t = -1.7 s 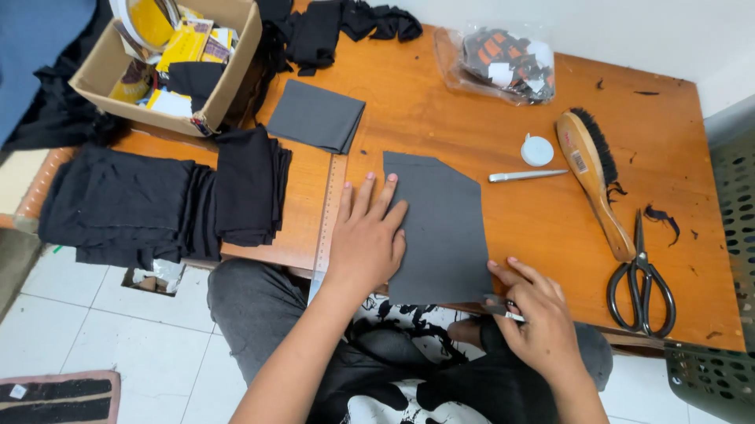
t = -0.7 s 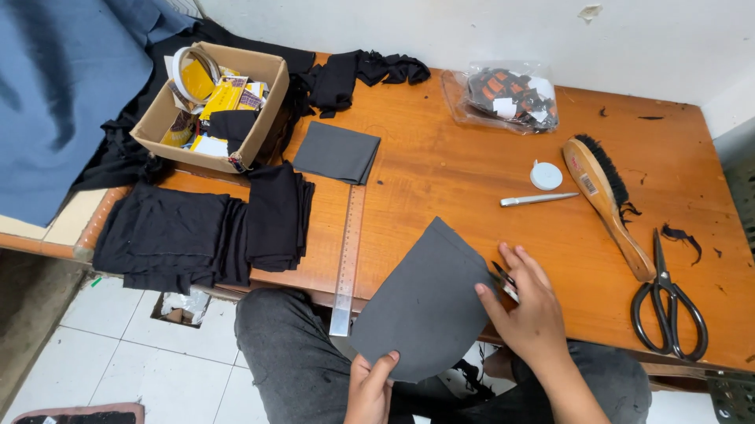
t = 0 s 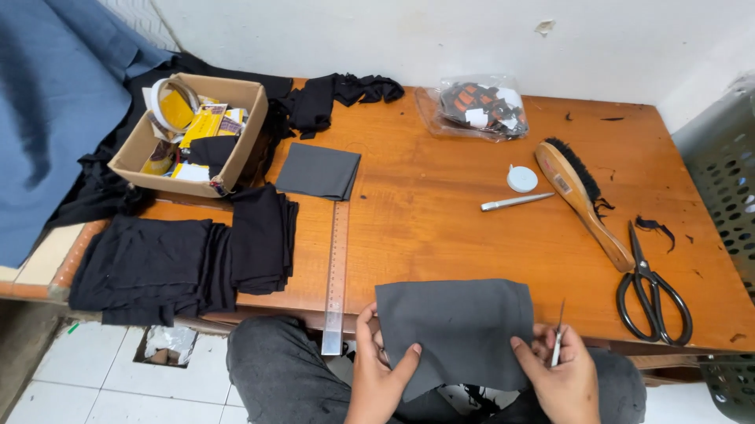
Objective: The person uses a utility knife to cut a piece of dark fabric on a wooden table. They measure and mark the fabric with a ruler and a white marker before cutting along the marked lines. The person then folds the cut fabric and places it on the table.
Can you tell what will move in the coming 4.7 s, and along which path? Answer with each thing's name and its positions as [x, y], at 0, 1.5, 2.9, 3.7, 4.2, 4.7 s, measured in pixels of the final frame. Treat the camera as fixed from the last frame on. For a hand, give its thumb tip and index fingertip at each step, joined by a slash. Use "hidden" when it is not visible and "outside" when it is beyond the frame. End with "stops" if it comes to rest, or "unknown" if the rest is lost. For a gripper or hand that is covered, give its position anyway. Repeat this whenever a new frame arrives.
dark gray rectangular fabric piece: [455, 334] [419, 273] [425, 284] [421, 253] stops
small black and white thread snips: [558, 337] [513, 399] [534, 380] [565, 306] stops
clear plastic ruler: [337, 272] [337, 272] [337, 272] [337, 272] [319, 294] [464, 280]
left hand: [415, 342]/[379, 305] [440, 307]/[463, 333] [462, 350]/[475, 360] [407, 288]/[387, 253] [316, 374]/[324, 373] [437, 422]/[434, 419]
right hand: [518, 341]/[549, 353] [516, 385]/[501, 413] [543, 373]/[517, 388] [555, 312]/[570, 326] [550, 325]/[557, 309] [463, 378]/[455, 343]

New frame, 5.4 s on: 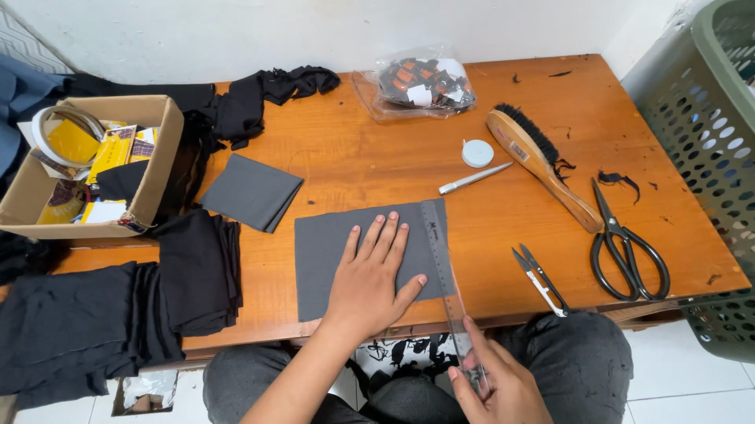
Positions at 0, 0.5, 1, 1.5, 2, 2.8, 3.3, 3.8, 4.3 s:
clear plastic ruler: [453, 297] [436, 289] [434, 288] [432, 291] [433, 291] [432, 292] [435, 288] [434, 295] [433, 295]
left hand: [424, 275]/[404, 224] [428, 278]/[419, 228] stops
right hand: [453, 367]/[466, 314] [433, 367]/[446, 307] [435, 369]/[446, 312] [436, 371]/[447, 309] [426, 374]/[446, 311] [432, 373]/[444, 313] [457, 354]/[459, 303] [454, 362]/[452, 317] [452, 361]/[448, 319]

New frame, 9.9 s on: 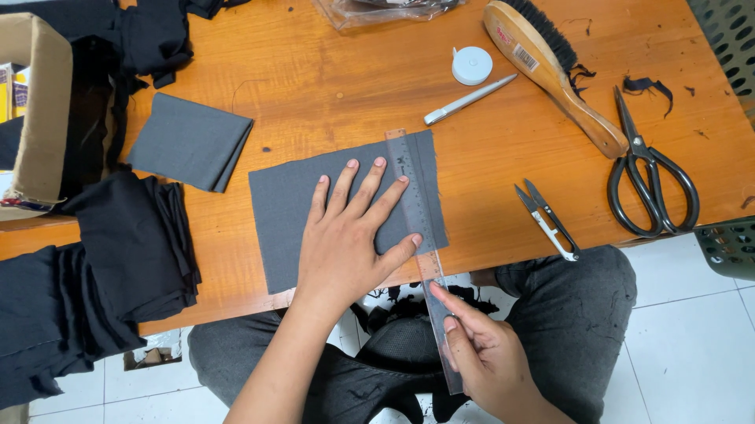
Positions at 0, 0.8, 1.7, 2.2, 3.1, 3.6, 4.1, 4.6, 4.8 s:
clear plastic ruler: [426, 254] [429, 261] [429, 261] [429, 261] [429, 261] [431, 269] [430, 261] stops
silver-white marker pen: [470, 99] [470, 99] [487, 165] [498, 298] [492, 326] [495, 363] [504, 367] [538, 383] [582, 397]
left hand: [419, 237]/[405, 178] [417, 224]/[406, 188] [408, 224]/[403, 189] [394, 231]/[405, 187] [405, 243]/[411, 191] [411, 244]/[411, 191] [414, 244]/[411, 192] [413, 245]/[410, 195] [417, 240]/[408, 194]
right hand: [451, 323]/[435, 283] [536, 151]/[532, 107] [502, 178]/[491, 169] [497, 313]/[477, 301] [483, 344]/[477, 312] [484, 376]/[473, 380] [469, 378]/[479, 388] [503, 355]/[511, 395] [604, 373]/[536, 330]

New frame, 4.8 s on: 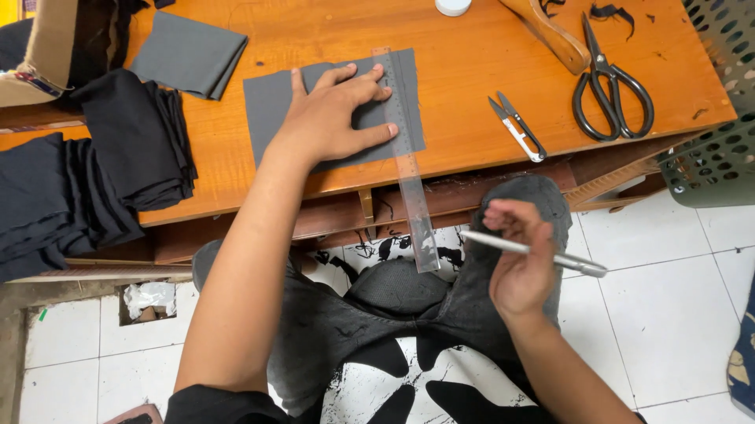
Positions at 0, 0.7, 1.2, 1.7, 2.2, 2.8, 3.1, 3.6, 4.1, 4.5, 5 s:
small black and white thread snips: [517, 127] [517, 127] [517, 127] [517, 127] [517, 127] [517, 127] [517, 127] [517, 127] [517, 127] [533, 118] [589, 161]
clear plastic ruler: [406, 159] [406, 159] [406, 159] [406, 159] [406, 159] [406, 159] [406, 159] [464, 99] [488, 64] stops
silver-white marker pen: [533, 253] [434, 46] [434, 34] [457, 91] [447, 66] [416, 10] [429, 48] [473, 52] [440, 46] stops
left hand: [393, 131]/[387, 98] [394, 134]/[384, 74] [393, 134]/[386, 75] [387, 133]/[384, 74] [386, 134]/[384, 75] [386, 135]/[385, 76] [393, 125]/[385, 75] [372, 135]/[358, 74] [312, 179]/[316, 204] [420, 265]/[422, 274] [423, 260]/[416, 273]
right hand: [551, 228]/[497, 208] [407, 48]/[400, 50] [409, 36]/[400, 45] [423, 100]/[424, 115] [413, 82]/[421, 103] [393, 9]/[408, 29] [395, 41]/[410, 46] [452, 68]/[465, 46] [518, 93]/[527, 61] [539, 134]/[549, 100] [605, 150]/[595, 146]

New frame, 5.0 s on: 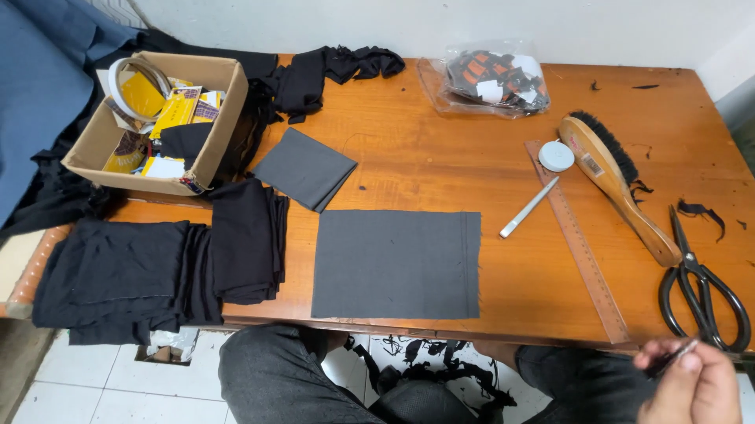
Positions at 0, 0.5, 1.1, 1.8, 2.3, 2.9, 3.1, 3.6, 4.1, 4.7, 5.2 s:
dark gray rectangular fabric piece: [398, 264] [394, 264] [415, 276] [425, 283] [431, 285] [436, 283] stops
small black and white thread snips: [672, 358] [454, 354] [525, 397] [500, 402] stops
left hand: [480, 420]/outside [445, 378]/[447, 391] [467, 330]/[481, 360] [480, 340]/[487, 345] [484, 348]/[489, 353] [491, 350]/[492, 374] [491, 351]/[494, 368] [495, 348]/[495, 381] [490, 351]/[496, 358] [493, 349]/[499, 367] [494, 349]/[499, 366]
right hand: [693, 354]/[681, 345] [461, 350]/[463, 306] [533, 388]/[511, 405] [499, 390]/[477, 411] [506, 381]/[488, 415] [508, 379]/[490, 415] [507, 378]/[491, 416] [508, 381]/[491, 415] [508, 382]/[492, 415] [509, 387]/[492, 422] [508, 389]/[491, 423]

